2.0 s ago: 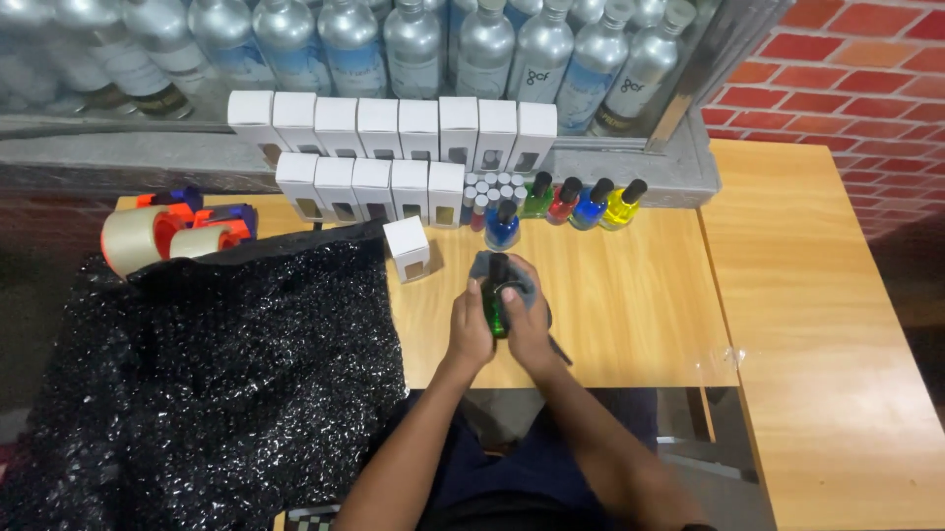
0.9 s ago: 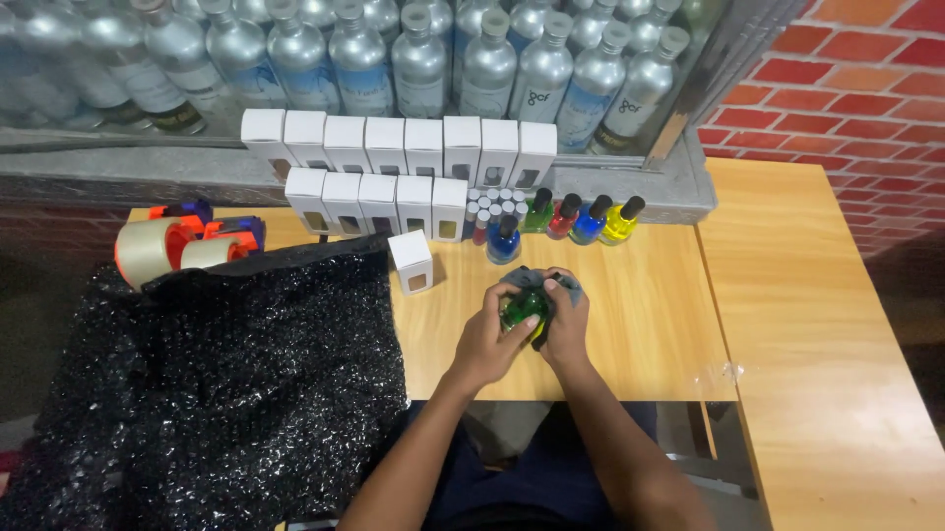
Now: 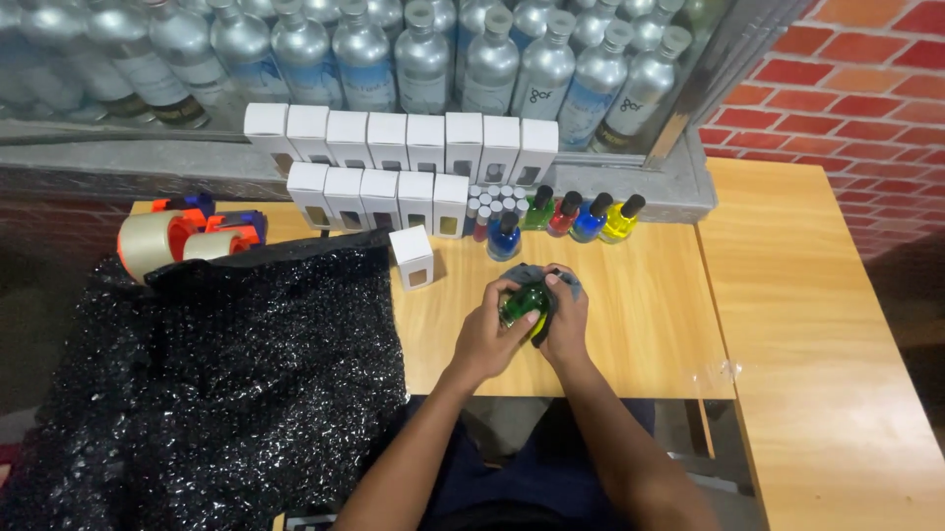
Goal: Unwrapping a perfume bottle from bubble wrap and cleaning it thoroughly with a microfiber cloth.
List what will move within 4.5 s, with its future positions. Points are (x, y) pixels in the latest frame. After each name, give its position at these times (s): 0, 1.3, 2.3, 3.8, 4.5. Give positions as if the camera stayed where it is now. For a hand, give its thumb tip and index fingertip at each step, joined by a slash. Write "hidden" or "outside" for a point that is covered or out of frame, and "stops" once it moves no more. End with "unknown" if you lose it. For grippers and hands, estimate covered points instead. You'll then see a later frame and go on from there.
gray and yellow microfiber cloth: (546, 285) (555, 296) (543, 306) (569, 292) (560, 289)
left hand: (539, 317)/(519, 289) (534, 315)/(511, 287) (501, 303)/(501, 292) (513, 310)/(511, 297) (530, 318)/(511, 292)
right hand: (545, 271)/(541, 269) (556, 280)/(554, 281) (534, 286)/(532, 288) (599, 269)/(583, 266) (587, 277)/(565, 271)

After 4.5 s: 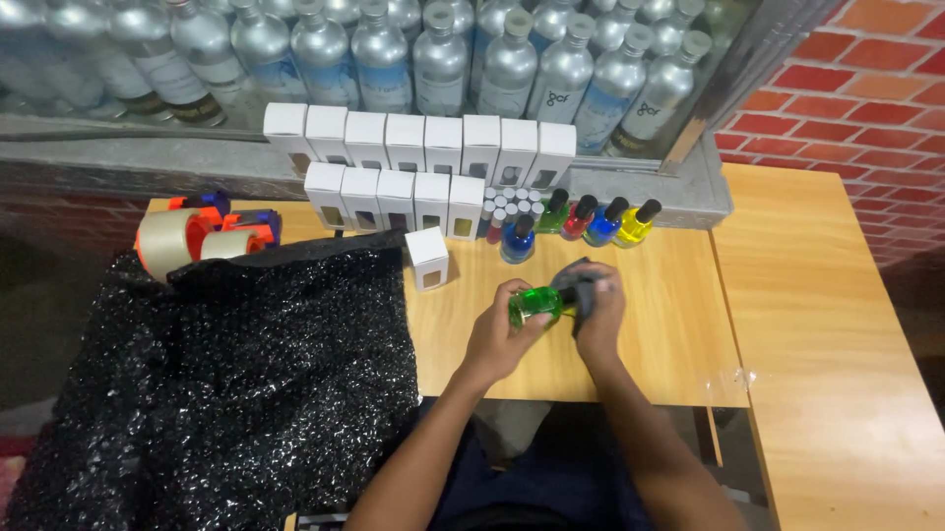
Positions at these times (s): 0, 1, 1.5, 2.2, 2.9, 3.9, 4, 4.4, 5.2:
right hand: (608, 278)/(583, 271) (571, 274)/(555, 275) (604, 268)/(575, 286) (620, 265)/(591, 276) (604, 268)/(582, 282) (593, 268)/(585, 285) (591, 270)/(582, 286) (578, 272)/(576, 281) (564, 275)/(562, 286)

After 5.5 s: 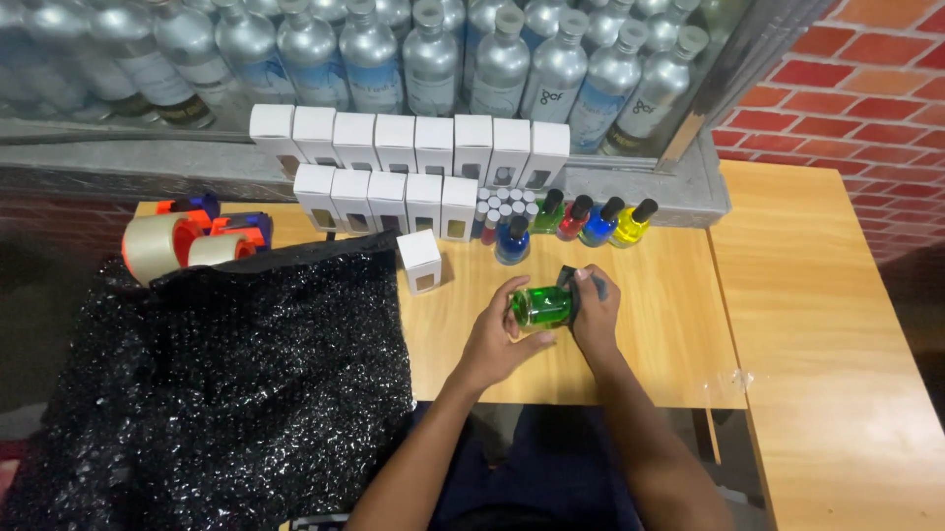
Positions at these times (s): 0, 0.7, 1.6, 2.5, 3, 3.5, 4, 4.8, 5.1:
green glass perfume bottle with black cap: (545, 307) (523, 306) (516, 308) (519, 317) (521, 318) (530, 327) (532, 313) (525, 319) (525, 316)
gray and yellow microfiber cloth: (577, 289) (576, 296) (569, 288) (562, 302) (575, 316) (578, 313) (586, 315) (572, 310) (577, 314)
left hand: (553, 341)/(525, 281) (544, 328)/(519, 294) (537, 317)/(505, 274) (543, 339)/(530, 295) (536, 336)/(529, 292) (554, 342)/(538, 303) (551, 335)/(529, 294) (543, 326)/(537, 301) (540, 331)/(525, 297)
right hand: (580, 267)/(572, 286) (545, 283)/(546, 279) (584, 272)/(583, 265) (517, 311)/(520, 268) (514, 320)/(534, 268) (529, 293)/(527, 297) (563, 277)/(541, 295) (546, 290)/(534, 286) (550, 285)/(530, 292)

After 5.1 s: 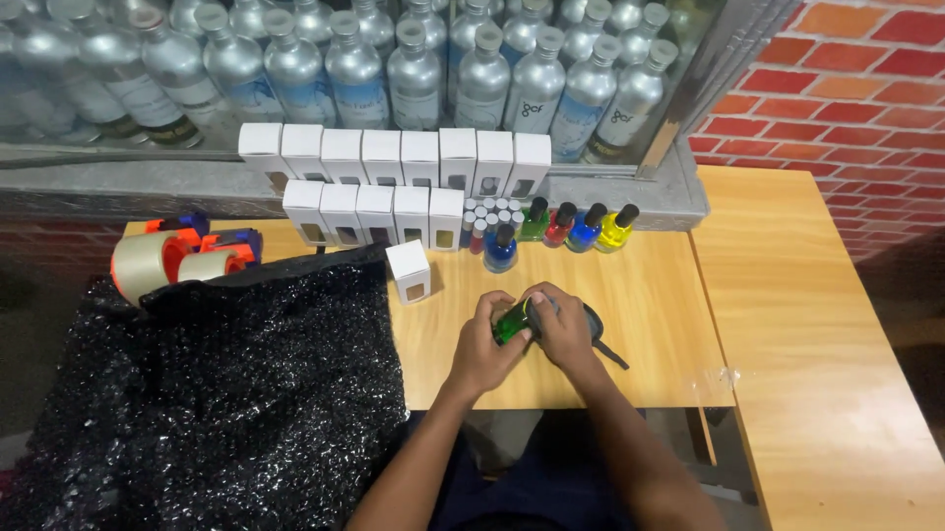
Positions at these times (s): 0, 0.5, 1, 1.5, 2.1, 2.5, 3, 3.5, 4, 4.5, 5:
green glass perfume bottle with black cap: (512, 323) (524, 322) (534, 330) (523, 330) (538, 328) (527, 320) (525, 319) (521, 315) (526, 326) (515, 330) (517, 333)
gray and yellow microfiber cloth: (564, 319) (564, 310) (561, 306) (552, 305) (556, 299) (556, 307) (554, 307) (553, 303) (569, 298) (561, 295) (557, 296)
left hand: (528, 337)/(513, 304) (539, 339)/(520, 307) (548, 354)/(535, 317) (545, 353)/(520, 310) (546, 354)/(535, 311) (537, 334)/(529, 301) (542, 342)/(528, 296) (542, 334)/(526, 292) (533, 331)/(529, 320) (526, 328)/(515, 324) (530, 326)/(522, 323)
right hand: (536, 291)/(517, 299) (578, 287)/(553, 271) (585, 274)/(563, 261) (530, 319)/(529, 283) (551, 286)/(537, 282) (545, 300)/(535, 284) (545, 291)/(527, 290) (552, 286)/(524, 290) (610, 268)/(570, 267) (604, 267)/(572, 269) (597, 271)/(566, 268)

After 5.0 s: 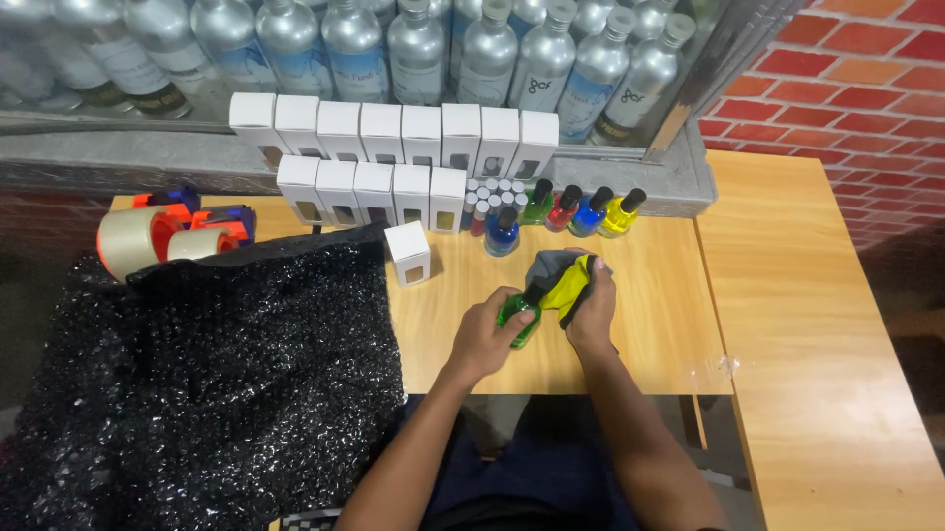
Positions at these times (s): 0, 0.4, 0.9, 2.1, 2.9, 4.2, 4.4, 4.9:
gray and yellow microfiber cloth: (561, 280) (562, 280) (561, 280) (557, 287) (566, 302) (521, 280) stops
left hand: (533, 311)/(525, 307) (526, 306)/(523, 303) (524, 304)/(523, 303) (501, 297)/(523, 315) (518, 303)/(519, 326) (504, 288)/(510, 317) (511, 287)/(512, 318) (514, 288)/(514, 326)
right hand: (603, 256)/(571, 252) (599, 256)/(570, 251) (596, 257)/(569, 251) (595, 263)/(570, 290) (532, 277)/(541, 302) (521, 281)/(520, 285) (521, 270)/(518, 277) (533, 253)/(522, 273)

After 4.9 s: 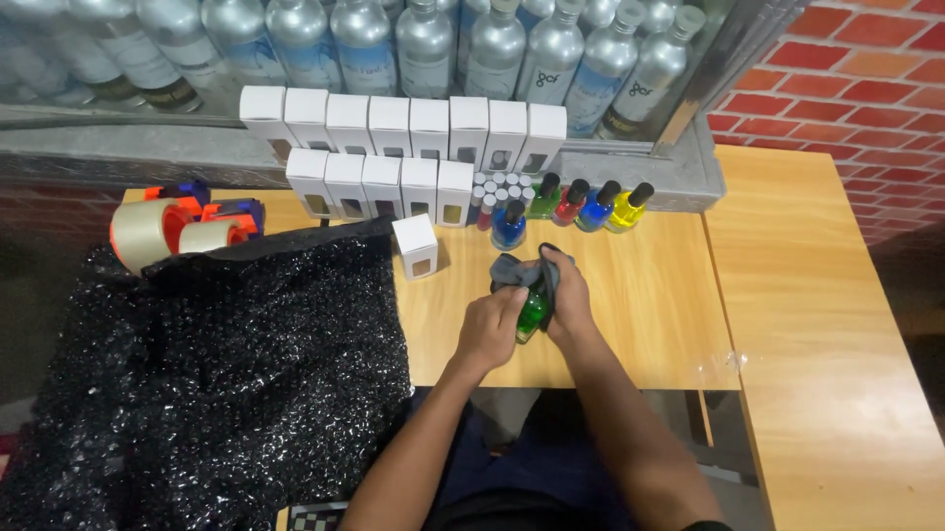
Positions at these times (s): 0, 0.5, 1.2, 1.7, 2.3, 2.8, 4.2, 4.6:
green glass perfume bottle with black cap: (532, 310) (520, 317) (540, 302) (540, 303) (542, 296) (521, 290) (516, 288) (542, 284)
gray and yellow microfiber cloth: (526, 277) (526, 280) (538, 272) (548, 268) (548, 264) (556, 278) (557, 277) (562, 258)
left hand: (521, 283)/(520, 321) (507, 284)/(521, 307) (562, 330)/(536, 298) (558, 330)/(537, 290) (554, 327)/(534, 280) (513, 287)/(512, 272) (508, 285)/(504, 268) (546, 310)/(522, 273)
right hand: (540, 248)/(529, 268) (513, 276)/(532, 268) (554, 261)/(540, 265) (564, 264)/(556, 266) (563, 261)/(557, 263) (544, 266)/(552, 275) (544, 264)/(550, 270) (576, 254)/(570, 266)

